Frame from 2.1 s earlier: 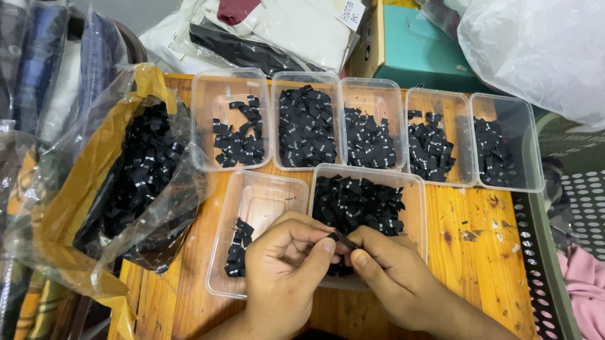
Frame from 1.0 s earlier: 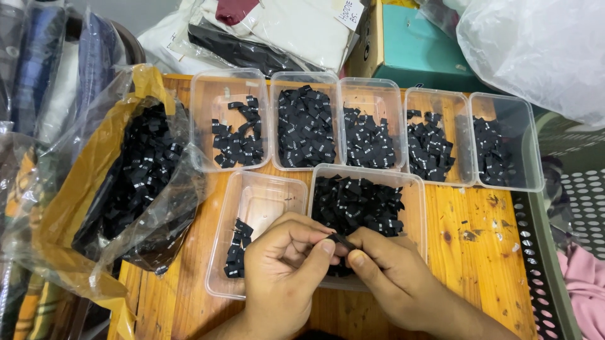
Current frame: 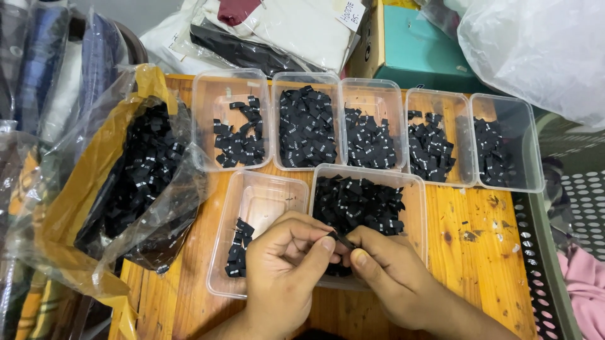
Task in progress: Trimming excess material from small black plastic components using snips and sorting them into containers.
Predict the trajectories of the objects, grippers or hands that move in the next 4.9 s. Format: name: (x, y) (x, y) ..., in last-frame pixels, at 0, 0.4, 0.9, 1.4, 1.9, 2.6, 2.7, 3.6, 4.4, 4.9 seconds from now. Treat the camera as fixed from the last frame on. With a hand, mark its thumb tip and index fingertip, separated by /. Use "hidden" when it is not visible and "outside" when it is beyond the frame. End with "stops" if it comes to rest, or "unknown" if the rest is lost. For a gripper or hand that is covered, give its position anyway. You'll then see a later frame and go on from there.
black thread snips: (348, 244) (371, 228) (361, 237) (346, 246) (347, 248) (346, 248) (345, 247) (345, 248) (347, 249) (383, 223)
right hand: (355, 253)/(342, 262) (380, 229)/(359, 246) (373, 235)/(353, 254) (358, 244)/(349, 273) (359, 243)/(350, 272) (354, 245)/(350, 273) (354, 246)/(348, 272) (352, 246)/(348, 272) (358, 242)/(346, 270) (353, 234)/(350, 227)

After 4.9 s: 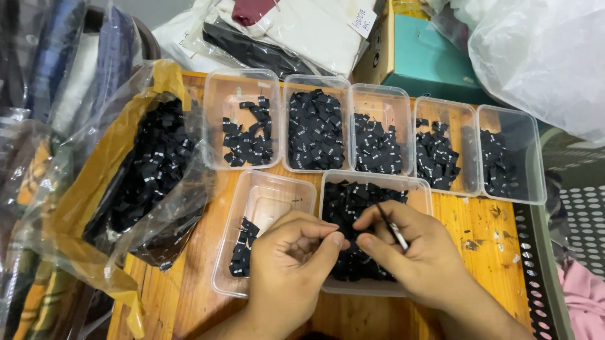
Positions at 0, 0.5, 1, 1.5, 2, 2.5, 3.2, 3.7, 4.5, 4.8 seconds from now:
black thread snips: (392, 228) (386, 215) (368, 144) (388, 195) (392, 222) (383, 238) (346, 252) stops
small black size label: (343, 232) (355, 226) (346, 148) hidden hidden hidden hidden hidden hidden hidden
small black size label: hidden hidden hidden hidden (351, 243) (339, 235) (332, 242) stops
left hand: (339, 235)/(338, 233) (320, 230)/(337, 227) (329, 233)/(329, 205) (337, 242)/(326, 204) (355, 255)/(347, 219) (339, 242)/(337, 242) (329, 245)/(328, 243) (331, 248)/(329, 251) stops
right hand: (362, 238)/(359, 230) (362, 223)/(365, 231) (356, 152)/(359, 152) (357, 210)/(351, 204) (362, 233)/(362, 235) (393, 238)/(356, 236) (356, 267)/(341, 266) (352, 266)/(342, 268) stops

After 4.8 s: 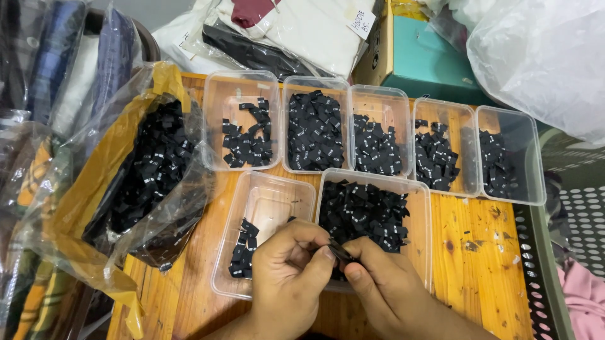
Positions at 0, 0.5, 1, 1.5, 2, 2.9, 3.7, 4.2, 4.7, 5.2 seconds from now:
black thread snips: (343, 253) (343, 252) (350, 251) (344, 253) (346, 253) (348, 251) (393, 243) (393, 224) (397, 239) (392, 240)
small black size label: (331, 246) (331, 245) (335, 246) (332, 245) (334, 244) (333, 245) (362, 259) (356, 242) (340, 252) (352, 248)
left hand: (328, 248)/(327, 249) (329, 248)/(326, 249) (332, 247)/(330, 248) (331, 247)/(331, 248) (331, 248)/(332, 250) (332, 246)/(332, 247) (362, 265)/(354, 224) (353, 251)/(346, 239) (339, 252)/(328, 255) (351, 257)/(334, 208)
right hand: (350, 268)/(339, 267) (351, 268)/(340, 268) (359, 264)/(342, 265) (352, 267)/(339, 262) (353, 266)/(340, 269) (356, 264)/(343, 265) (368, 252)/(367, 258) (371, 234)/(385, 265) (370, 253)/(364, 244) (364, 252)/(361, 247)

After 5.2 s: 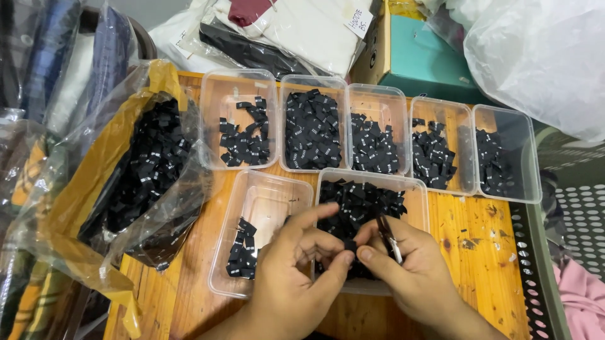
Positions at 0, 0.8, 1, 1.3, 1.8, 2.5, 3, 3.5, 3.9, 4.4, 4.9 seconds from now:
black thread snips: (389, 238) (375, 248) (368, 240) (361, 244) (357, 250) stops
small black size label: (350, 246) (342, 235) (335, 232) (335, 236) stops
left hand: (348, 255)/(331, 206) (338, 245)/(341, 231) (332, 239)/(338, 229) (333, 242)/(336, 235) (329, 245)/(332, 237) (330, 245)/(331, 238) (331, 245)/(332, 240) (330, 245)/(332, 240) (330, 243)/(332, 240) (332, 244)/(334, 241) (333, 246)/(333, 241)
right hand: (361, 250)/(358, 246) (386, 247)/(347, 234) (373, 252)/(347, 236) (365, 259)/(351, 236) (358, 265)/(346, 251) (357, 263)/(347, 255) stops

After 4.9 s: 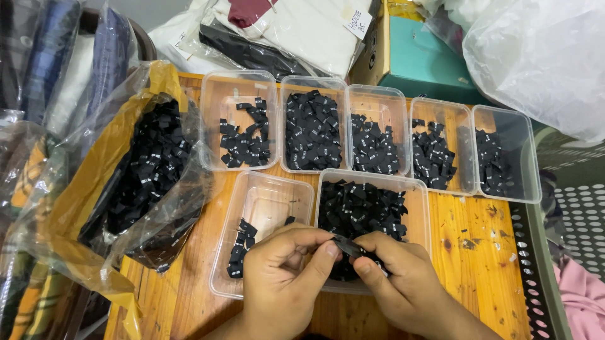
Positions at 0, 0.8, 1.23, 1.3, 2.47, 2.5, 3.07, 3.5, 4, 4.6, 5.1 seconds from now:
black thread snips: (356, 250) (421, 211) (393, 243) (395, 237) (397, 177) (401, 190) (366, 204) (363, 209) (419, 208) (424, 210) (425, 219)
small black size label: (335, 240) (339, 232) (356, 253) (362, 247) hidden hidden hidden hidden hidden hidden hidden
left hand: (335, 246)/(334, 242) (336, 243)/(341, 224) (354, 259)/(353, 219) (354, 259)/(349, 216) (246, 255)/(235, 236) (248, 256)/(237, 236) (263, 256)/(256, 235) (275, 252)/(270, 236) (366, 241)/(369, 220) (377, 240)/(381, 228) (374, 239)/(376, 242)
right hand: (360, 263)/(349, 256) (412, 221)/(396, 211) (368, 245)/(367, 248) (370, 242)/(370, 247) (376, 189)/(373, 168) (381, 202)/(376, 186) (370, 228)/(385, 209) (367, 227)/(375, 209) (382, 234)/(417, 222) (381, 237)/(418, 225) (379, 237)/(419, 233)

